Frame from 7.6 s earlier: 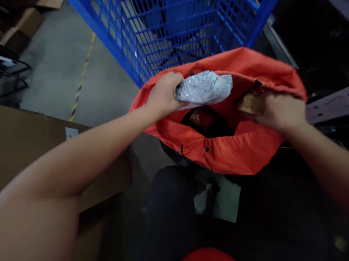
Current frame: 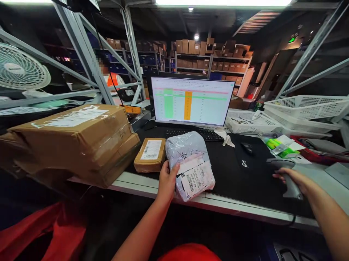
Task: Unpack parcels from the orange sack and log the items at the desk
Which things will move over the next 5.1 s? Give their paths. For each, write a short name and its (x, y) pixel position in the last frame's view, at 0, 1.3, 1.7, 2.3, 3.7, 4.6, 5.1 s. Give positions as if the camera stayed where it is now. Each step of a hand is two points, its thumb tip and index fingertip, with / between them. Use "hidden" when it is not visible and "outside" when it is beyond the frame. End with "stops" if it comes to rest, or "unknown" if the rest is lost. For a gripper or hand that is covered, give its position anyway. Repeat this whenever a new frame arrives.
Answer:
pale blue plastic mailer: (189, 165) (213, 165) (210, 172) (207, 169) (205, 173) (205, 174) (207, 171)
gray barcode scanner: (286, 174) hidden hidden hidden (283, 166) stops
thin black knife: hidden hidden hidden hidden (167, 143) (195, 156) (249, 182)
left hand: (179, 162)/(177, 161) (207, 175)/(207, 170) (200, 188)/(194, 172) (187, 174)/(183, 165) (187, 177)/(182, 171) (181, 174)/(182, 174) (184, 174)/(183, 171)

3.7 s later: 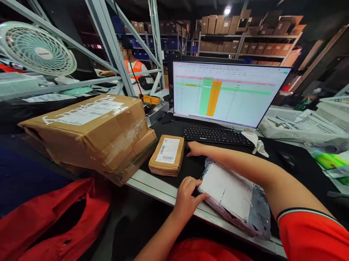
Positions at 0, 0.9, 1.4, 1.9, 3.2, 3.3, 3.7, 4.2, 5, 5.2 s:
pale blue plastic mailer: (234, 196) (233, 195) (236, 192) (239, 192) (234, 200) (233, 198) (234, 194) (233, 195) (233, 200) (232, 204)
thin black knife: (188, 149) (224, 175) (304, 228) (284, 191) (299, 204) stops
green floral wrapped package: hidden hidden hidden hidden (240, 204) (240, 205) (236, 189) (232, 191) (237, 209) (236, 208)
left hand: (210, 196)/(203, 184) (202, 188)/(203, 188) (206, 189)/(205, 185) (247, 219)/(243, 197) (245, 218)/(232, 216) (245, 215)/(233, 215) (248, 211)/(233, 212) (240, 215)/(222, 211) (264, 258)/(233, 240) outside/(221, 245)
right hand: (208, 157)/(208, 152) (237, 180)/(228, 175) (340, 245)/(309, 228) (295, 200)/(287, 192) (247, 191)/(235, 179) (246, 189)/(235, 176) (243, 173)/(238, 173) (245, 180)/(241, 181) (261, 243)/(262, 228) (264, 236)/(265, 225)

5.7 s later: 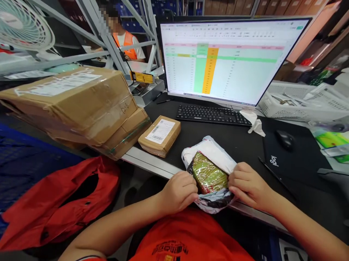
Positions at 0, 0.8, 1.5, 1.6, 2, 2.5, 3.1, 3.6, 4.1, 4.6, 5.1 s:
pale blue plastic mailer: (210, 174) (218, 177) (218, 177) (217, 177) (214, 175) (214, 174) (214, 174) (216, 171) (221, 171) (218, 173) (225, 170)
thin black knife: (277, 178) (272, 169) (230, 153) (239, 170) (252, 187) (251, 174) (246, 179) (255, 171) (283, 165) (294, 175) (294, 175)
green floral wrapped package: (209, 175) (211, 181) (211, 181) (210, 178) (211, 185) (210, 182) (212, 180) (215, 177) (221, 174) (223, 176) (216, 161)
left hand: (201, 199)/(198, 194) (196, 163)/(190, 156) (192, 155)/(189, 154) (192, 151)/(193, 150) (217, 173)/(230, 167) (222, 163)/(220, 164) (223, 159)/(220, 164) (223, 157)/(221, 159) (227, 154)/(225, 156) (235, 163)/(229, 164) (220, 142)/(214, 145)
right hand: (231, 186)/(231, 187) (274, 174)/(275, 175) (248, 161)/(238, 154) (268, 174)/(244, 166) (287, 196)/(257, 185) (273, 173)/(258, 169) (271, 190)/(254, 180) (278, 175)/(263, 169) (287, 170)/(285, 167) (243, 179)/(251, 189) (273, 189)/(281, 205)

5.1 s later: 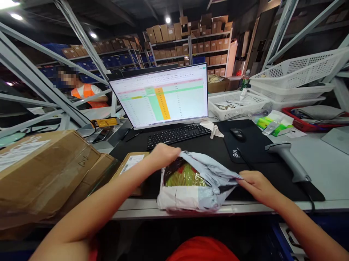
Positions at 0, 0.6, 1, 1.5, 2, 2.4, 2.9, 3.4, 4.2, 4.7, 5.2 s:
pale blue plastic mailer: (194, 183) (189, 182) (194, 178) (193, 182) (197, 178) (196, 181) (203, 179) (195, 166) (196, 167) (189, 182) (203, 171)
green floral wrapped package: (184, 178) (188, 172) (198, 169) (201, 172) (206, 167) (205, 174) (205, 171) (195, 168) (191, 174) (180, 179) (206, 156)
left hand: (184, 159)/(180, 164) (194, 152)/(191, 152) (200, 149)/(201, 151) (189, 149)/(190, 150) (192, 146)/(195, 147) (194, 154)/(194, 153) (190, 146)/(191, 146) (176, 149)/(178, 151) (183, 136)/(188, 140) unknown
right hand: (231, 181)/(243, 192) (203, 179)/(201, 176) (215, 175)/(218, 179) (221, 180)/(226, 184) (228, 175)/(230, 182) (227, 178)/(226, 182) (221, 155)/(223, 150) (200, 162)/(207, 141) (205, 176)/(198, 163) (205, 189)/(187, 179) (205, 157)/(214, 147)

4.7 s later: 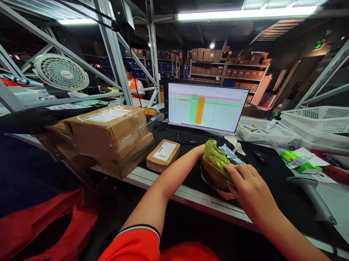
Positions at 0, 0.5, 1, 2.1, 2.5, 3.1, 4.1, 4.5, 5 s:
pale blue plastic mailer: (224, 170) (230, 171) (224, 168) (225, 181) (221, 177) (200, 163) stops
thin black knife: hidden hidden hidden hidden hidden hidden (207, 161) (239, 181) (276, 176)
green floral wrapped package: (218, 165) (236, 159) (245, 174) (270, 193) (309, 175) (227, 175) (221, 178) (224, 175) (226, 175)
right hand: (237, 180)/(226, 166) (236, 159)/(245, 154) (251, 172)/(255, 172) (282, 203)/(287, 204) (323, 193)/(321, 181) (278, 188)/(281, 190) (219, 163)/(209, 162) (264, 189)/(246, 183) (289, 188)/(281, 178)

